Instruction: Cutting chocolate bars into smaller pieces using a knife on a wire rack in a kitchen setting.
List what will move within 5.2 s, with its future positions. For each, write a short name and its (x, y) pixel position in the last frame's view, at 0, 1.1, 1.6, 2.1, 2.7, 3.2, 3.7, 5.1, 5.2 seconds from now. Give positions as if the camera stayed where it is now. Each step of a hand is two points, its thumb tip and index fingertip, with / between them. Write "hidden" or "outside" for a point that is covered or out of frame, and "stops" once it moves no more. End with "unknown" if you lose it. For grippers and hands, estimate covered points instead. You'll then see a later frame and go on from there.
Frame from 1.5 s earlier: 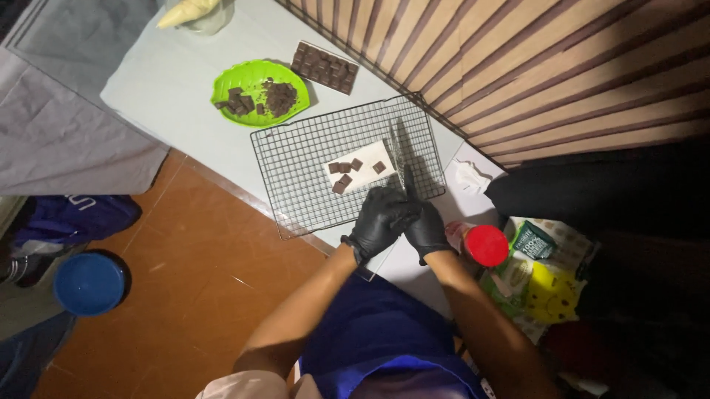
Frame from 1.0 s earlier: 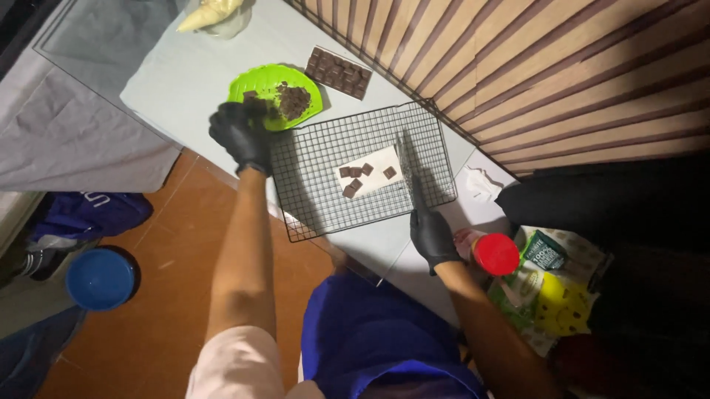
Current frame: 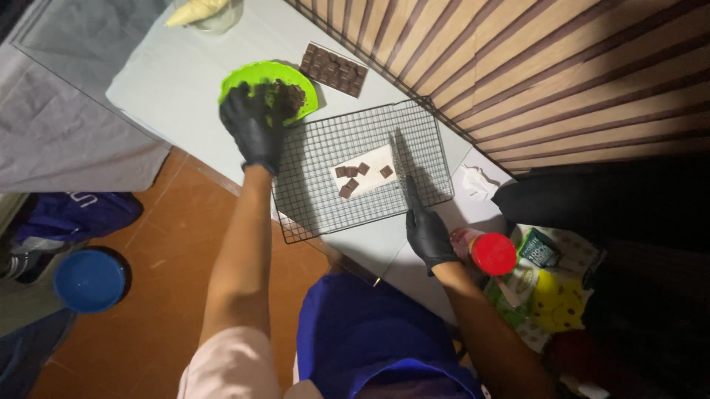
kitchen knife: (407, 177) (416, 176) (424, 172) (421, 188) (415, 189) (414, 188) (414, 183) (401, 150) (376, 135)
small white cutting sheet: (365, 172) (365, 172) (376, 170) (392, 169) (395, 164) (395, 164) (395, 164) (386, 159) (393, 165)
dark chocolate square: (386, 172) (383, 175) (388, 177) (405, 175) (406, 174) (405, 171) (407, 171) (388, 177) (371, 176)
left hand: (277, 108)/(261, 85) (382, 184)/(382, 169) (386, 185)/(388, 170) (406, 182)/(406, 168) (405, 180)/(407, 167) (404, 178)/(403, 168) (406, 178)/(406, 167) (387, 158)/(388, 161) (372, 160)/(377, 161)
right hand: (407, 211)/(406, 187) (415, 208)/(416, 203) (420, 201)/(425, 165) (417, 223)/(422, 206) (415, 223)/(417, 201) (413, 229)/(414, 194) (409, 220)/(411, 205) (395, 182)/(401, 159) (372, 177)/(374, 156)

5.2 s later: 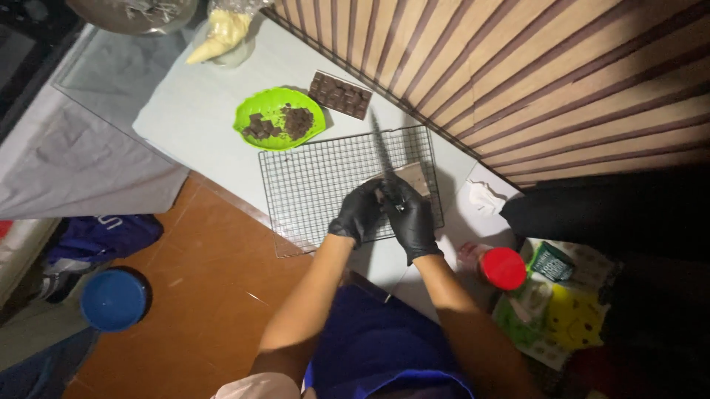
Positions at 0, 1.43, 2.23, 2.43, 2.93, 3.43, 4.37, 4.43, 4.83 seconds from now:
kitchen knife: (384, 157) (430, 196) (431, 198) (434, 197) (423, 202) (421, 203) stops
dark chocolate square: hidden (396, 186) (406, 189) stops
left hand: (381, 180)/(386, 181) (308, 120)/(260, 110) (412, 187)/(405, 182) (412, 195)/(406, 177) (410, 195)/(410, 181) stops
right hand: (381, 197)/(382, 177) (432, 220)/(430, 212) (430, 227)/(431, 221) (433, 229)/(434, 215) (427, 234)/(427, 208) (421, 243)/(424, 206) stops

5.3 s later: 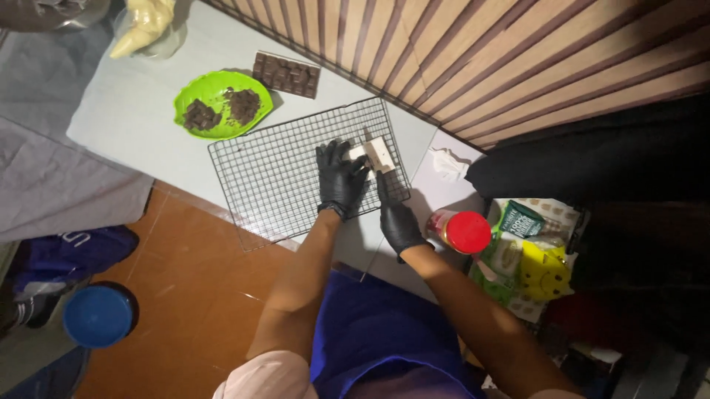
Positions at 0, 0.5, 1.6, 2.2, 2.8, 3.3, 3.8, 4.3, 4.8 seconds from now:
kitchen knife: (377, 173) (381, 173) (379, 173) (394, 170) (399, 174) (407, 168) (404, 176) (394, 179) (394, 179)
left hand: (368, 168)/(366, 158) (371, 168)/(369, 159) (368, 167)/(366, 158) (371, 165)/(368, 153) (371, 171)/(368, 153) (370, 161)/(366, 147) (199, 100)/(186, 102) (305, 151)/(304, 144) (351, 167)/(350, 157)
right hand: (384, 214)/(373, 175) (383, 215)/(377, 188) (387, 213)/(381, 172) (394, 206)/(394, 178) (402, 215)/(401, 190) (409, 208)/(413, 194) (400, 210)/(403, 184) (399, 216)/(399, 193) (395, 221)/(396, 186)

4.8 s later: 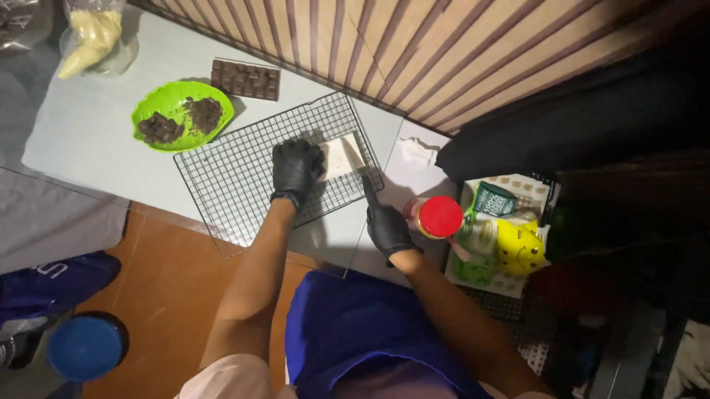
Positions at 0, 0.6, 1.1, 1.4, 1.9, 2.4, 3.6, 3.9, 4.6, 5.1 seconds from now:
dark chocolate square: (326, 158) (337, 157) (337, 157) (336, 158) (337, 158) (337, 159) (342, 153) (343, 156) hidden hidden
left hand: (320, 167)/(317, 156) (337, 167)/(332, 149) (338, 162)/(334, 150) (339, 162)/(335, 151) (338, 161)/(333, 153) (338, 161)/(332, 153) (341, 159)/(336, 148) (344, 163)/(337, 146) (347, 157)/(344, 150) (303, 132)/(291, 129)

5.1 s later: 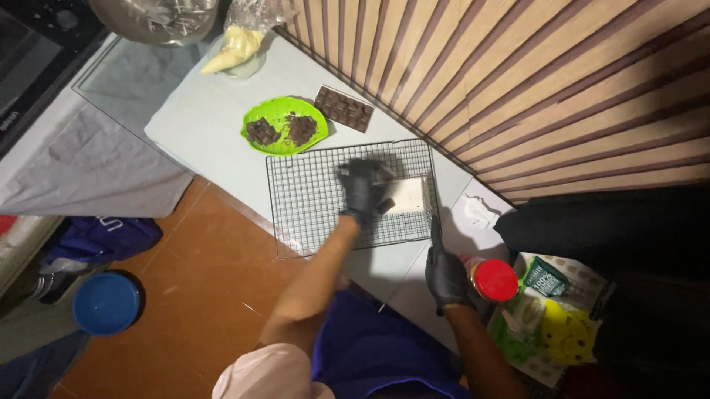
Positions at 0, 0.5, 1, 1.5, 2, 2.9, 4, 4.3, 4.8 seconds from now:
kitchen knife: (433, 215) (429, 218) (428, 217) (425, 217) (419, 213) (418, 211) (463, 227) (468, 226) (446, 228)
two-square dark chocolate piece: (386, 205) (386, 205) (386, 205) (399, 202) (411, 199) (411, 198) (388, 209) stops
left hand: (382, 168)/(373, 163) (268, 123)/(259, 126) (362, 179)/(353, 171) (403, 203)/(396, 201) (409, 206)/(411, 192) (410, 203)/(409, 194) (448, 187)/(453, 179) (452, 186)/(454, 179) (278, 133)/(274, 125)
right hand: (426, 251)/(431, 235) (425, 251)/(427, 229) (423, 249)/(426, 223) (423, 249)/(426, 235) (422, 252)/(422, 226) (417, 254)/(418, 218) (440, 267)/(455, 246) (446, 274)/(456, 257) (438, 276)/(452, 244)

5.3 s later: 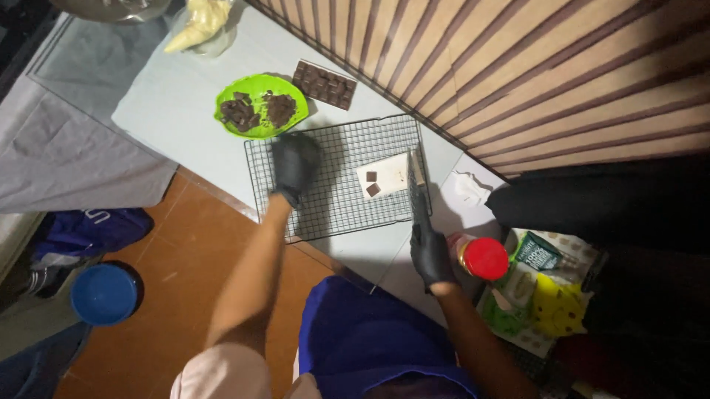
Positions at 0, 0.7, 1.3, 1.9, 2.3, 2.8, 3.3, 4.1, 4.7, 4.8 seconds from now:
kitchen knife: (417, 194) (418, 192) (412, 192) (407, 191) (408, 194) (407, 193) (412, 190) (430, 202) (419, 202) (417, 204)
two-square dark chocolate piece: (373, 190) (387, 182) (398, 175) (398, 175) (399, 176) (398, 176) (400, 174) hidden hidden hidden
left hand: (317, 146)/(312, 144) (395, 172)/(394, 172) (398, 182)/(395, 164) (397, 180)/(397, 167) (398, 180)/(397, 168) (397, 179)/(395, 169) (400, 179)/(399, 167) (416, 184)/(414, 167) (246, 113)/(244, 120) (245, 108)/(243, 119)
right hand: (415, 226)/(417, 210) (417, 224)/(420, 206) (414, 224)/(416, 205) (407, 233)/(407, 206) (411, 234)/(410, 196) (408, 235)/(407, 195) (406, 226)/(407, 201) (426, 236)/(429, 217) (416, 238)/(423, 215) (414, 235)/(420, 213)

